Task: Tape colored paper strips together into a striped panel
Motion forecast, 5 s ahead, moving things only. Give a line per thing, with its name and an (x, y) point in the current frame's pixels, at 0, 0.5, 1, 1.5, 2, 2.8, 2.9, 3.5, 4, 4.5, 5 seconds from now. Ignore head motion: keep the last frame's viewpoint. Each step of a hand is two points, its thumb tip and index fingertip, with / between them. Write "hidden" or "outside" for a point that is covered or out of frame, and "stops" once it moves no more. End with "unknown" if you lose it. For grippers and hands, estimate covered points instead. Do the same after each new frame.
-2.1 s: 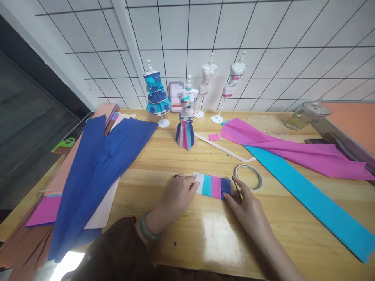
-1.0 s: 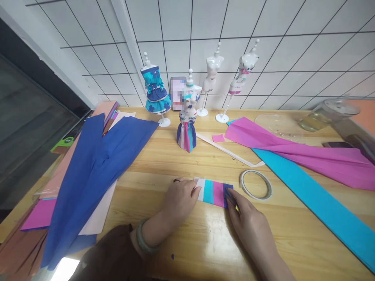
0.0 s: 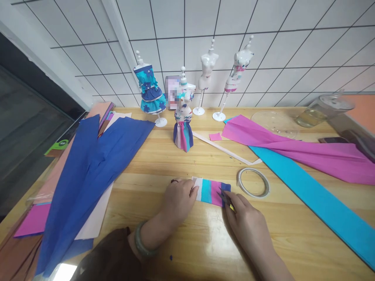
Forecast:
yellow and black thread snips: (227, 201) (227, 201) (228, 201) (236, 196) (226, 186) (229, 198) (226, 201) (235, 187) (221, 180) (218, 185) (214, 189)
striped paper panel: (212, 192) (211, 192) (211, 192) (212, 195) (212, 196) (210, 208) (209, 212) (198, 198) (195, 205) (191, 194) (189, 190)
left hand: (195, 187)/(191, 195) (194, 187)/(191, 194) (194, 186)/(192, 182) (195, 188)/(192, 179) (195, 190)/(192, 183) (203, 207)/(201, 180) (207, 218)/(208, 190) (200, 200)/(200, 193) (201, 208)/(204, 199) (196, 195)/(203, 186) (194, 191)/(199, 183)
right hand: (229, 204)/(224, 192) (229, 204)/(224, 193) (229, 204)/(224, 193) (232, 198)/(231, 183) (219, 191)/(221, 187) (219, 203)/(224, 203) (218, 208)/(221, 208) (214, 194)/(217, 178) (202, 190)/(207, 175) (199, 192)/(206, 175) (197, 198)/(203, 180)

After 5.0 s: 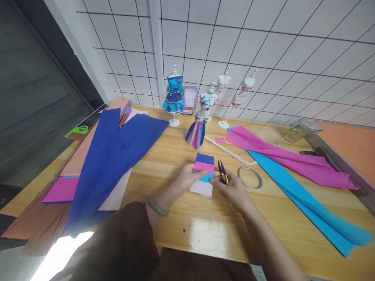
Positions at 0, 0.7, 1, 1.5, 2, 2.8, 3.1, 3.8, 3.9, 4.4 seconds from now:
yellow and black thread snips: (223, 174) (219, 202) (216, 202) (218, 199) (220, 198) (219, 198) (220, 199) (221, 199) stops
striped paper panel: (203, 174) (194, 164) (194, 163) (196, 163) (197, 162) (197, 162) (198, 163) (200, 165) (200, 165) (203, 167)
left hand: (211, 171)/(212, 169) (198, 159)/(198, 157) (198, 158)/(199, 155) (200, 158)/(200, 155) (201, 159)/(201, 156) (202, 159)/(201, 155) (203, 160)/(203, 158) (205, 162)/(206, 160) (205, 162)/(206, 161) (207, 166)/(209, 165)
right hand: (211, 179)/(213, 169) (219, 183)/(207, 197) (214, 184)/(204, 194) (217, 183)/(208, 193) (218, 182)/(210, 193) (220, 184)/(211, 194) (220, 183)/(208, 190) (220, 184)/(212, 197) stops

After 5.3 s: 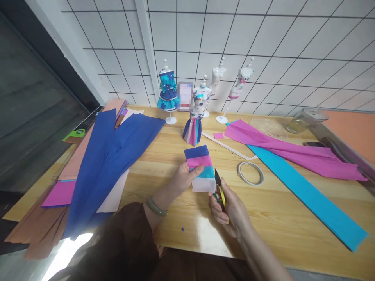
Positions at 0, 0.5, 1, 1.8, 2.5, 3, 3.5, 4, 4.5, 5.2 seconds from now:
yellow and black thread snips: (219, 193) (219, 193) (221, 192) (222, 189) (221, 188) (223, 187) (223, 187) (222, 185) (222, 186) (219, 187)
striped paper panel: (200, 168) (201, 167) (201, 169) (203, 171) (203, 171) (204, 174) (205, 175) (204, 177) (204, 179) (202, 182)
left hand: (204, 166)/(207, 165) (204, 166)/(207, 165) (205, 168)/(209, 166) (207, 170)/(211, 168) (207, 170)/(211, 169) (210, 173)/(213, 176) (210, 174)/(214, 176) (210, 174)/(216, 179) (210, 177)/(214, 178) (201, 165)/(204, 172)
right hand: (219, 178)/(209, 194) (218, 178)/(208, 194) (221, 178)/(212, 195) (222, 175)/(217, 194) (221, 174)/(219, 199) (225, 172)/(218, 194) (222, 173)/(220, 197) (223, 171)/(213, 188) (223, 172)/(218, 195) (219, 174)/(217, 200)

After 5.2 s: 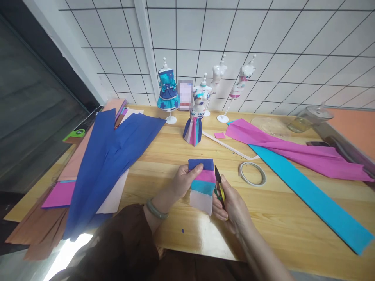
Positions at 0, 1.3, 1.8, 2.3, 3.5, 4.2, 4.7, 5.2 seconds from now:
yellow and black thread snips: (220, 189) (223, 186) (226, 186) (235, 184) (225, 177) (225, 177) (233, 182) (220, 183)
striped paper panel: (202, 183) (204, 188) (204, 187) (198, 177) (208, 198) (207, 183) stops
left hand: (201, 166)/(205, 173) (207, 171)/(209, 177) (206, 170)/(209, 177) (200, 162)/(202, 165) (215, 204)/(218, 195) (208, 175)/(205, 170) (208, 177)/(207, 172) (210, 180)/(210, 175)
right hand: (220, 175)/(218, 202) (223, 174)/(222, 200) (227, 173)/(218, 189) (233, 186)/(236, 181) (219, 186)/(218, 184) (217, 201)/(219, 202) (240, 193)/(236, 184) (223, 189)/(219, 182)

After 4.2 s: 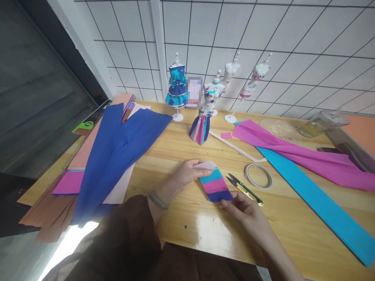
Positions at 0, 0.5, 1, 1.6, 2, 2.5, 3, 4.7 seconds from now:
yellow and black thread snips: (245, 190) (239, 182) (227, 183) (228, 182) (227, 182) (229, 181) (231, 180) hidden
left hand: (214, 173)/(211, 168) (215, 176)/(213, 170) (216, 179)/(216, 174) (219, 181)/(219, 176) (219, 181)/(219, 176) (219, 182)/(219, 176) stops
right hand: (223, 200)/(224, 201) (245, 194)/(241, 185) (230, 189)/(225, 181) (228, 188)/(224, 179) (228, 189)/(223, 180) (232, 186)/(225, 179) (234, 188)/(229, 180) unknown

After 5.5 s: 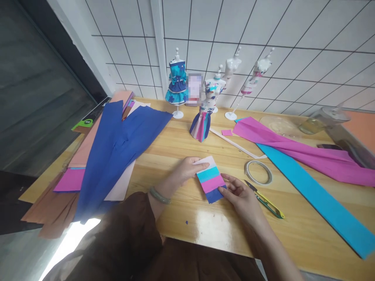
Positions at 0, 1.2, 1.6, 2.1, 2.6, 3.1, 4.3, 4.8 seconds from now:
striped paper panel: (210, 179) (206, 174) (212, 177) (221, 160) (194, 173) (193, 173) (197, 170) (198, 172)
striped paper panel: hidden hidden (193, 164) (192, 178) (184, 188) stops
left hand: (213, 166)/(211, 168) (199, 157)/(202, 158) (192, 151)/(191, 154) (193, 169)/(195, 166) (183, 172)/(183, 160) (179, 165)/(178, 169) (188, 159)/(188, 158) (189, 160)/(190, 156)
right hand: (219, 186)/(219, 175) (217, 184)/(219, 175) (221, 186)/(220, 179) (232, 161)/(227, 155) (200, 193)/(193, 186) (202, 193)/(195, 188) stops

